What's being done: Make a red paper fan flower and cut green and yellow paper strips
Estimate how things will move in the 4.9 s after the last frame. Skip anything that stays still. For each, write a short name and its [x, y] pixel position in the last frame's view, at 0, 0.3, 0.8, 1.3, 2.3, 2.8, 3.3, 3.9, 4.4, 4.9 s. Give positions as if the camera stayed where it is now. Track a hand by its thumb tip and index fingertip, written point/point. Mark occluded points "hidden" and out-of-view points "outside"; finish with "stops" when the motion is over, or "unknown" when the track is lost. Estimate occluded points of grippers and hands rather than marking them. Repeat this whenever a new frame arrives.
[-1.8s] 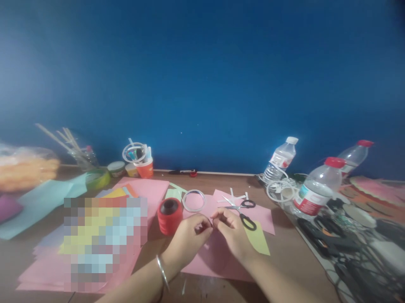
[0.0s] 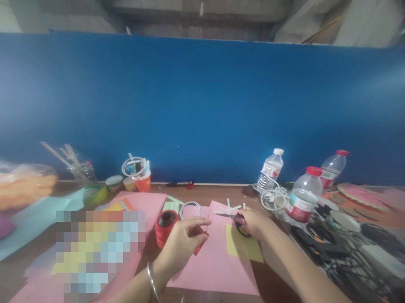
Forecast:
red pleated paper fan: [199, 244] [198, 241] [190, 232] [190, 231] [194, 247] [197, 256] stops
black-handled scissors: [236, 219] [235, 218] [235, 214] [233, 224] [222, 240] [219, 246] stops
left hand: [206, 236]/[211, 221] [205, 231]/[208, 218] [197, 221]/[200, 207] [196, 220]/[199, 207] [205, 233]/[206, 217] [211, 242]/[211, 224] [210, 243]/[208, 227] [211, 243]/[211, 227] stops
right hand: [241, 222]/[240, 219] [241, 222]/[245, 223] [244, 217]/[245, 216] [235, 226]/[239, 236] [242, 267]/[239, 258] [235, 275]/[231, 263] [232, 274]/[231, 264] [234, 272]/[230, 268] [234, 269]/[233, 267] [239, 274]/[234, 266]

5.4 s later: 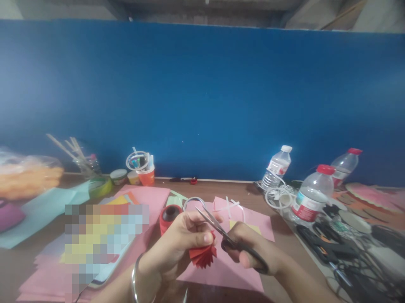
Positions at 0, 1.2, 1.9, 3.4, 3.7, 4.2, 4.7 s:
red pleated paper fan: [203, 252] [202, 249] [208, 235] [214, 223] [210, 224] [212, 225] [215, 226]
black-handled scissors: [228, 239] [240, 206] stops
left hand: [217, 238]/[218, 221] [210, 243]/[217, 220] [207, 224]/[206, 220] [208, 227]/[211, 225] [212, 230]/[211, 227] [206, 229]/[207, 234] [211, 234]/[212, 231]
right hand: [248, 266]/[243, 260] [219, 211]/[220, 220] [205, 251]/[204, 230] [215, 225]/[220, 213] [216, 225]/[214, 221] [209, 232]/[212, 217] [212, 224]/[214, 225]

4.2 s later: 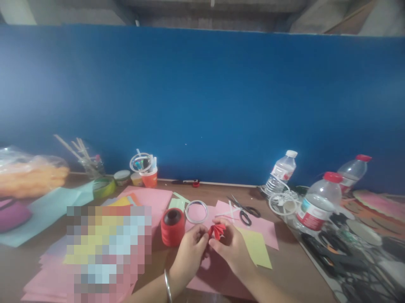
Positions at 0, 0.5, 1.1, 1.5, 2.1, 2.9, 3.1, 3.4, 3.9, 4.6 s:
red pleated paper fan: [216, 231] [219, 232] [218, 229] [212, 238] [217, 252] stops
red thread spool: [173, 227] [173, 227] [173, 227] [174, 224] [176, 219] [192, 186] [191, 189] [186, 192] stops
white tape roll: [196, 212] [196, 212] [196, 212] [196, 212] [196, 212] [215, 196] [214, 195] [218, 202] [215, 215] [243, 214]
left hand: [209, 234]/[210, 240] [214, 240]/[215, 237] [208, 233]/[207, 232] [197, 218]/[202, 217] [171, 226]/[181, 201] [194, 193]/[195, 175] [191, 184]/[191, 170] [194, 196]/[203, 200] [196, 209]/[198, 202] [202, 216]/[209, 215]
right hand: [212, 239]/[215, 223] [216, 230]/[217, 231] [228, 217]/[231, 222] [227, 235]/[221, 230] [216, 226]/[209, 225] [230, 202]/[225, 203] [232, 199]/[226, 203] [238, 205]/[234, 210] [235, 217]/[226, 218] [240, 225]/[229, 228]

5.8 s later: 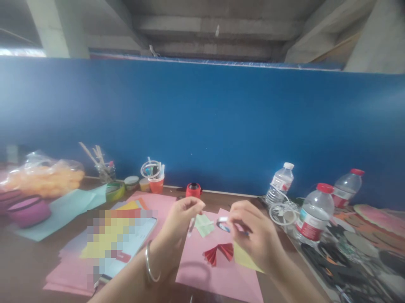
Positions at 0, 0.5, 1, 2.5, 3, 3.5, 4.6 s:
red pleated paper fan: [218, 253] [218, 253] [218, 253] [207, 228] [209, 228] [211, 230] [213, 236]
white tape roll: [230, 224] [271, 200] hidden hidden [264, 233] stops
white tape strip: [192, 223] [203, 203] [209, 216] [232, 202] [220, 206] [219, 206] [208, 218]
left hand: [202, 207]/[205, 209] [200, 212]/[201, 188] [204, 223]/[207, 193] [212, 233]/[214, 230] [215, 221]/[210, 221] [215, 224]/[213, 211] [205, 214]/[207, 210]
right hand: [234, 220]/[230, 225] [274, 203]/[267, 185] [235, 211]/[232, 209] [232, 214]/[236, 224] [220, 213]/[222, 225] [220, 214]/[221, 221] [210, 222]/[211, 232]

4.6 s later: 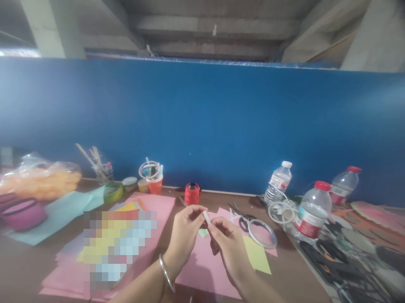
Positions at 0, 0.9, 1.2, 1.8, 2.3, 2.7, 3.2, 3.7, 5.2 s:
red pleated paper fan: [212, 236] [214, 227] [215, 227] [216, 226] [216, 224] [214, 225] [212, 227] [210, 221] [211, 220]
white tape strip: [207, 218] [214, 215] [214, 216] [214, 215] [214, 216] [211, 219] [211, 228] [209, 221] [211, 228]
left hand: [204, 214]/[207, 210] [211, 214]/[211, 208] [211, 215]/[212, 208] [212, 216]/[212, 209] [213, 216]/[212, 209] [207, 213]/[207, 209] [203, 206]/[204, 204] [205, 207]/[205, 204] [210, 213]/[214, 225]
right hand: [209, 222]/[210, 232] [217, 217]/[215, 228] [217, 218]/[216, 230] [218, 218]/[218, 230] [217, 219]/[216, 229] [212, 221]/[209, 226] [210, 224]/[211, 236] [211, 223]/[213, 237] [211, 223]/[207, 239]

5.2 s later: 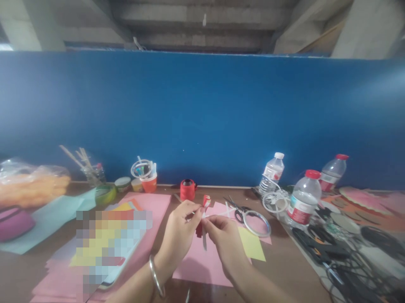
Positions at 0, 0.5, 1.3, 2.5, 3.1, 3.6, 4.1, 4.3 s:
red pleated paper fan: [203, 215] [204, 216] [201, 212] [199, 212] [198, 211] [196, 210] [193, 206] [193, 206]
white tape strip: [204, 224] [206, 225] [203, 219] [201, 212] [200, 215] stops
left hand: [203, 209]/[207, 221] [203, 209]/[207, 223] [199, 209]/[202, 221] [197, 205]/[202, 217] [201, 209]/[203, 208] [199, 205]/[200, 209] [197, 201]/[198, 206] [197, 201]/[197, 206]
right hand: [204, 218]/[200, 235] [206, 215]/[203, 233] [203, 221]/[200, 231] [202, 222]/[200, 236] [203, 223]/[201, 232] [202, 221]/[203, 234] [199, 228]/[203, 223] [198, 229]/[202, 222]

